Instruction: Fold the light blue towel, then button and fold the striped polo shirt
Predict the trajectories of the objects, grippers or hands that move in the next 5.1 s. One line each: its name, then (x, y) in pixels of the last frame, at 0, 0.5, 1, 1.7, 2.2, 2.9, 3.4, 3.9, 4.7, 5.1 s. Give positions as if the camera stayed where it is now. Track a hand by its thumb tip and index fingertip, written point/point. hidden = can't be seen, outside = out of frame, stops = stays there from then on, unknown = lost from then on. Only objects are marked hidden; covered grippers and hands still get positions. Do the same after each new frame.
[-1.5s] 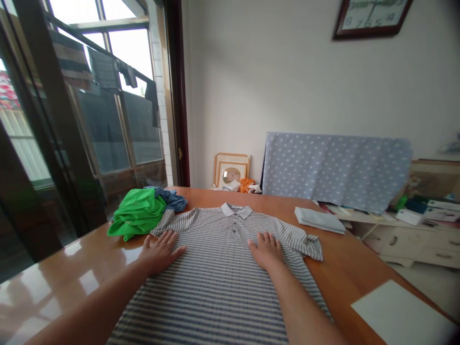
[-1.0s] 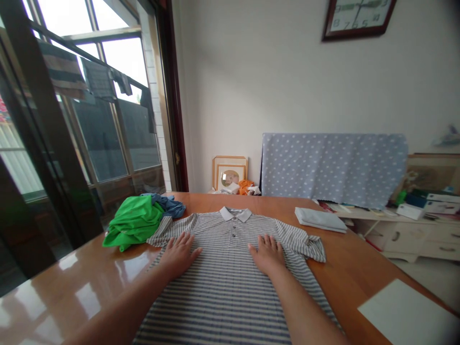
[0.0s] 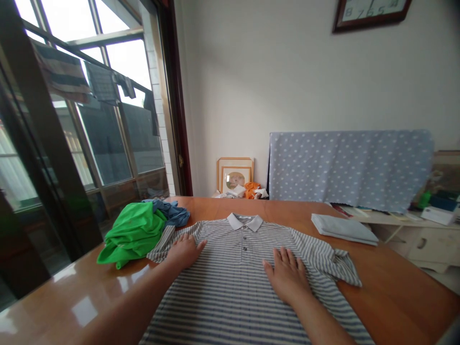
gray striped polo shirt: (241, 280) (241, 280) (241, 280) (241, 280) (241, 280) (243, 273) (239, 272) (240, 273) (246, 271) (248, 273)
left hand: (206, 242)/(195, 239) (212, 235)/(203, 228) (216, 231)/(208, 224) (216, 234)/(208, 226) (235, 231)/(228, 221) (257, 219)/(254, 216) (260, 217)/(256, 215) (258, 216)/(255, 213) (282, 232)/(282, 226) (276, 226)/(276, 222)

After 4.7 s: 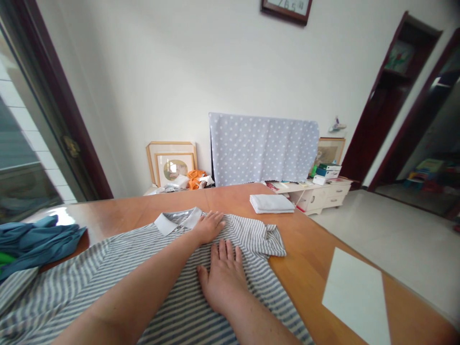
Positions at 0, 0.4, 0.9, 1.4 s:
gray striped polo shirt: (187, 280) (187, 283) (179, 314) (179, 314)
left hand: (223, 224)/(223, 216) (215, 219)/(216, 214) (162, 276)/(157, 260) (136, 312)/(129, 286)

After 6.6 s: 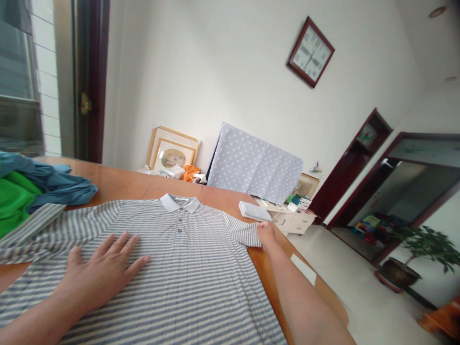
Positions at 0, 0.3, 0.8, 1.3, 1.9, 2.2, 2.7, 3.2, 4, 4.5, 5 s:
left hand: (141, 259)/(145, 252) (143, 258)/(146, 255) (143, 258)/(143, 245) (144, 258)/(145, 244) (144, 258)/(143, 241) stops
right hand: (256, 223)/(259, 222) (248, 217)/(246, 215) (224, 239)/(221, 241) (250, 241)/(246, 242) (251, 249)/(249, 252) (245, 248)/(245, 253) (224, 242)/(231, 231) (209, 230)/(219, 222) (216, 218)/(223, 213) (200, 224)/(212, 218) (177, 232)/(185, 225)

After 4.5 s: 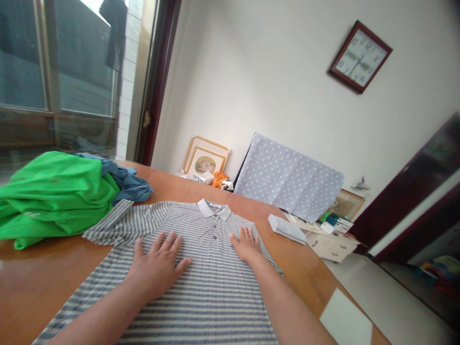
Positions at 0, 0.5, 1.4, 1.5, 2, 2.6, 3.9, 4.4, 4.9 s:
gray striped polo shirt: (203, 269) (203, 269) (203, 269) (203, 269) (193, 270) (196, 269) (202, 277) stops
left hand: (187, 258)/(182, 239) (190, 258)/(183, 239) (176, 261)/(171, 242) (171, 266)/(166, 245) (111, 217)/(109, 220) (126, 215)/(118, 212) (175, 211)/(169, 210) (139, 231)/(135, 232) (145, 232)/(149, 230)
right hand: (232, 232)/(242, 227) (213, 237)/(219, 231) (177, 269)/(188, 249) (176, 269)/(188, 249) (174, 269)/(186, 249) (176, 268)/(185, 249) (176, 266)/(185, 248) (175, 266)/(185, 249) (185, 261)/(189, 246)

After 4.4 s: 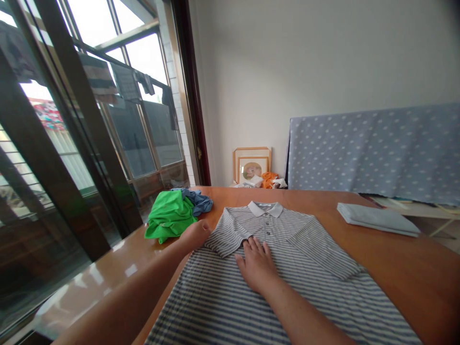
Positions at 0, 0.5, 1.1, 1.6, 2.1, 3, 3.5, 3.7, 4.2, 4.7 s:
gray striped polo shirt: (266, 272) (266, 270) (268, 261) stops
left hand: (210, 231)/(208, 232) (214, 231)/(216, 230) (229, 219)/(231, 217) (225, 210)/(221, 209) (225, 207)/(224, 208) (240, 227)/(245, 227) (243, 223)/(245, 223) (241, 222)/(243, 223) (235, 216)/(234, 212) (244, 222)/(236, 214)

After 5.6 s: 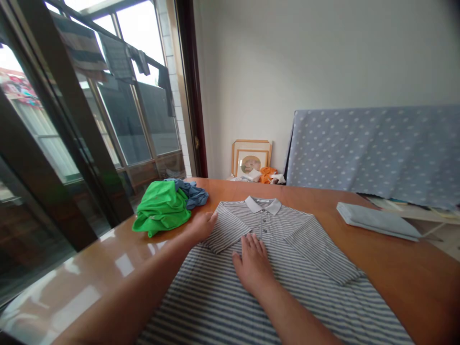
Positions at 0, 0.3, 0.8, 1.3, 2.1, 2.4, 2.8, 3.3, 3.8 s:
right hand: (237, 253)/(243, 237) (237, 253)/(243, 238) (233, 259)/(231, 240) (213, 280)/(215, 253) (210, 280)/(213, 251) (211, 280)/(214, 249) (211, 279)/(214, 249) (210, 280)/(215, 253) (217, 272)/(218, 254)

